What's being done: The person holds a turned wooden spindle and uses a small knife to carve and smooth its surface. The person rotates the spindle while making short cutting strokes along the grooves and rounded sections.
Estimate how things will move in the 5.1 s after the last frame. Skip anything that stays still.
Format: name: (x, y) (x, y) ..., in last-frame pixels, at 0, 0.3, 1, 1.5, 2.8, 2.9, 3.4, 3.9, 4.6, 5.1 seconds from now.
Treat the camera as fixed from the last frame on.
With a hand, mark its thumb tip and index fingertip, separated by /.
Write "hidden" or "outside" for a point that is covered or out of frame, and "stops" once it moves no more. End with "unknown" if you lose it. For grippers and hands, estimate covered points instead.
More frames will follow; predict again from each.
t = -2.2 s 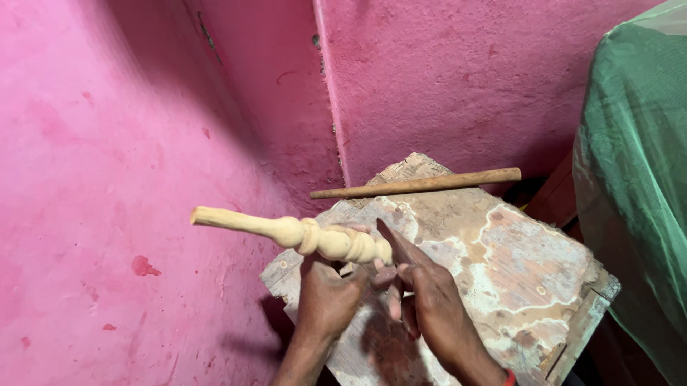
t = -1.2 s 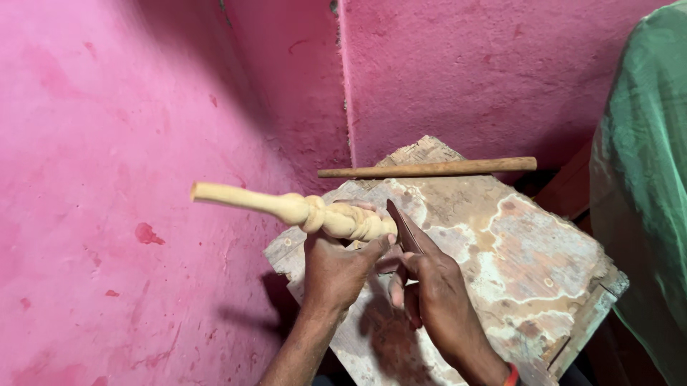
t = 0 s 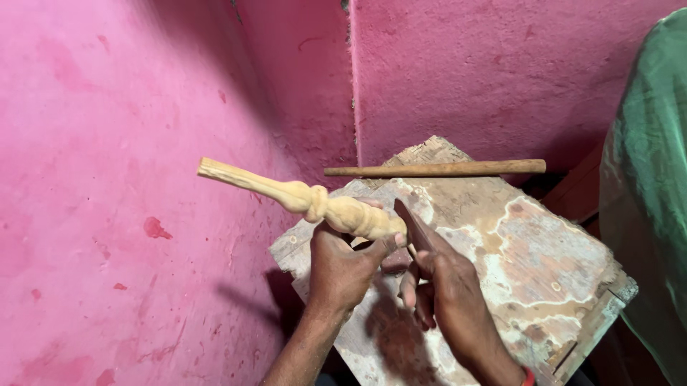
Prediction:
turned wooden spindle: (319, 205) (324, 202) (321, 205) (319, 205) (335, 211) (320, 207) (320, 211) (325, 208) (325, 204) (307, 211)
left hand: (403, 235)/(383, 204) (405, 232)/(385, 204) (399, 237)/(384, 206) (402, 238)/(385, 206) (402, 242)/(391, 211) (393, 240)/(385, 208) (389, 239)/(380, 210) (393, 240)/(384, 211) (398, 236)/(383, 210) (393, 232)/(374, 205)
right hand: (432, 253)/(410, 214) (428, 244)/(405, 208) (433, 251)/(414, 218) (429, 252)/(402, 227) (433, 248)/(410, 213) (427, 251)/(400, 237) (426, 247)/(411, 206) (432, 244)/(413, 208) (426, 254)/(401, 271) (423, 251)/(402, 220)

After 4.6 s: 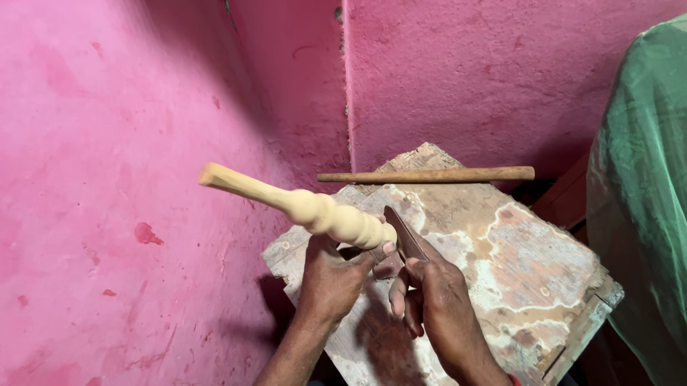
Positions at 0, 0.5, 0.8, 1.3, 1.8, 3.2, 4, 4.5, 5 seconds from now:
turned wooden spindle: (320, 213) (302, 220) (307, 230) (305, 228) (320, 217) (307, 221) (324, 241) (311, 238) (314, 233)
folded brown sandpaper strip: (400, 233) (400, 236) (401, 230) (402, 235) (442, 203) (489, 230) (428, 232) (424, 243) (439, 234)
left hand: (392, 245)/(377, 219) (387, 241)/(368, 214) (389, 255)/(375, 226) (383, 248)/(376, 222) (393, 257)/(379, 227) (383, 248)/(366, 217) (415, 261)/(394, 232) (404, 252)/(379, 225) (403, 250)/(381, 226)
right hand: (419, 263)/(395, 280) (416, 261)/(396, 229) (420, 260)/(392, 246) (418, 261)/(402, 228) (466, 215)/(450, 238) (495, 219)/(474, 202) (431, 228)/(430, 225) (429, 241)/(430, 235) (451, 229)/(450, 226)

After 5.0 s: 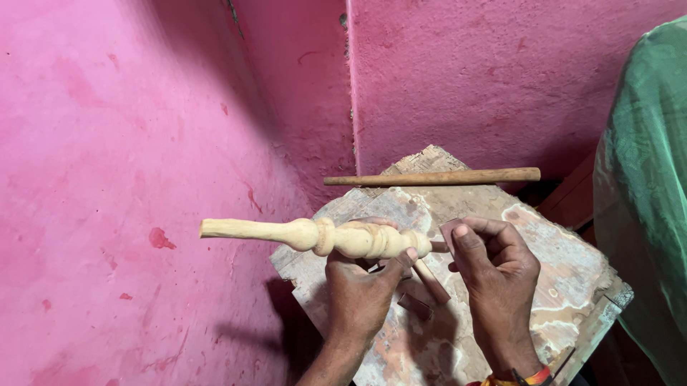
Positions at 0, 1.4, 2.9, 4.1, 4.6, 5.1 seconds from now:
turned wooden spindle: (325, 237) (340, 247) (358, 236) (353, 218) (354, 205) (344, 214)
folded brown sandpaper strip: (450, 236) (441, 249) (435, 251) (430, 238) (428, 258) (438, 252)
left hand: (415, 253)/(392, 229) (429, 264)/(407, 235) (432, 264)/(418, 240) (438, 264)/(413, 243) (421, 257)/(404, 225) (425, 264)/(406, 228)
right hand: (462, 230)/(461, 228) (447, 235)/(444, 230) (443, 240)/(442, 236) (439, 234)/(441, 235) (436, 239)/(437, 239) (446, 232)/(447, 234)

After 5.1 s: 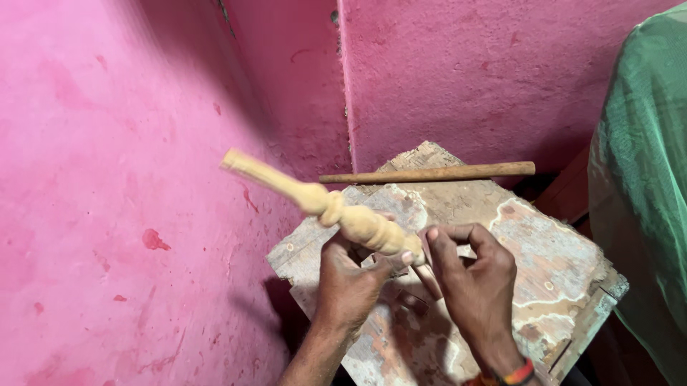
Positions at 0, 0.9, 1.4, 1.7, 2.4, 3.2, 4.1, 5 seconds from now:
turned wooden spindle: (332, 209) (322, 247) (310, 230) (310, 219) (291, 211) (286, 211) (299, 213) (306, 211)
folded brown sandpaper strip: (426, 246) (424, 244) (420, 240) (402, 237) (397, 242) (402, 239) (405, 239) (411, 234)
left hand: (412, 257)/(394, 222) (399, 279)/(396, 238) (395, 248)/(370, 219) (389, 244)/(369, 227) (376, 228)/(367, 229) (375, 229)/(365, 223) (389, 234)/(370, 224) (389, 240)/(363, 208)
right hand: (433, 225)/(435, 228) (434, 227)/(434, 230) (411, 244)/(411, 222) (403, 249)/(394, 213) (406, 263)/(390, 215) (408, 258)/(397, 210) (411, 256)/(398, 211) (416, 259)/(405, 219)

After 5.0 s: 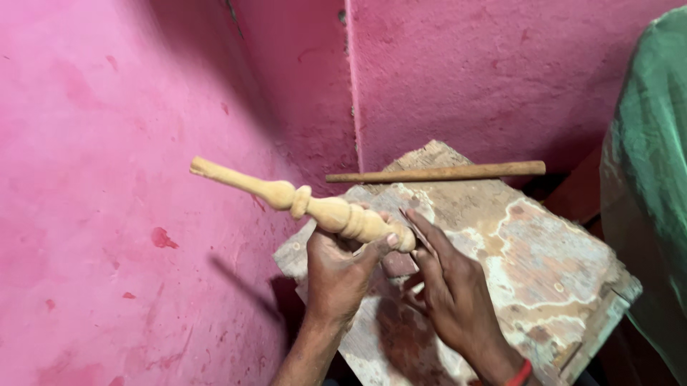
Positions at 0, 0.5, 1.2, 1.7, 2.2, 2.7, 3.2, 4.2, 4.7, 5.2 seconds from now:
turned wooden spindle: (308, 205) (307, 206) (305, 203) (297, 203) (296, 196) (308, 191) (307, 202) (300, 221) stops
folded brown sandpaper strip: (414, 229) (444, 219) (401, 224) (398, 226) (397, 224) (401, 217) (410, 221) (419, 217) (401, 223) (399, 223)
left hand: (391, 235)/(366, 203) (384, 229)/(365, 202) (390, 233)/(366, 205) (379, 230)/(359, 208) (379, 225)/(360, 207) (389, 230)/(367, 202) (391, 238)/(371, 207) (396, 236)/(372, 208) (387, 230)/(366, 207) (386, 236)/(370, 221)
right hand: (418, 254)/(408, 214) (454, 235)/(442, 204) (410, 256)/(398, 202) (410, 262)/(398, 204) (403, 259)/(400, 206) (413, 250)/(402, 206) (413, 250)/(403, 204) (432, 245)/(421, 207) (419, 268)/(405, 207) (410, 264)/(405, 206)

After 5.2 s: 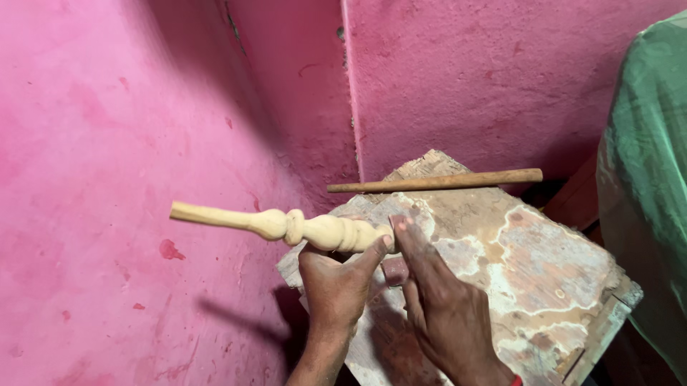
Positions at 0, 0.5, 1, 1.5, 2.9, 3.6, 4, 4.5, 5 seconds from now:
turned wooden spindle: (297, 227) (306, 220) (309, 227) (309, 243) (303, 255) (303, 258) (289, 255) (298, 263) (305, 260)
folded brown sandpaper strip: (396, 232) (397, 230) (396, 223) (397, 226) (424, 231) (412, 218) (408, 235) (414, 239) (412, 232)
left hand: (383, 245)/(368, 230) (390, 240)/(375, 234) (384, 241)/(363, 218) (391, 253)/(373, 226) (397, 253)/(368, 229) (396, 246)/(367, 222) (382, 237)/(350, 214) (395, 245)/(369, 218) (399, 263)/(382, 234)
right hand: (408, 272)/(401, 215) (411, 273)/(403, 216) (408, 271)/(399, 220) (409, 268)/(399, 218) (419, 243)/(416, 207) (419, 250)/(411, 205) (418, 251)/(407, 201) (421, 250)/(409, 204) (429, 255)/(412, 207)

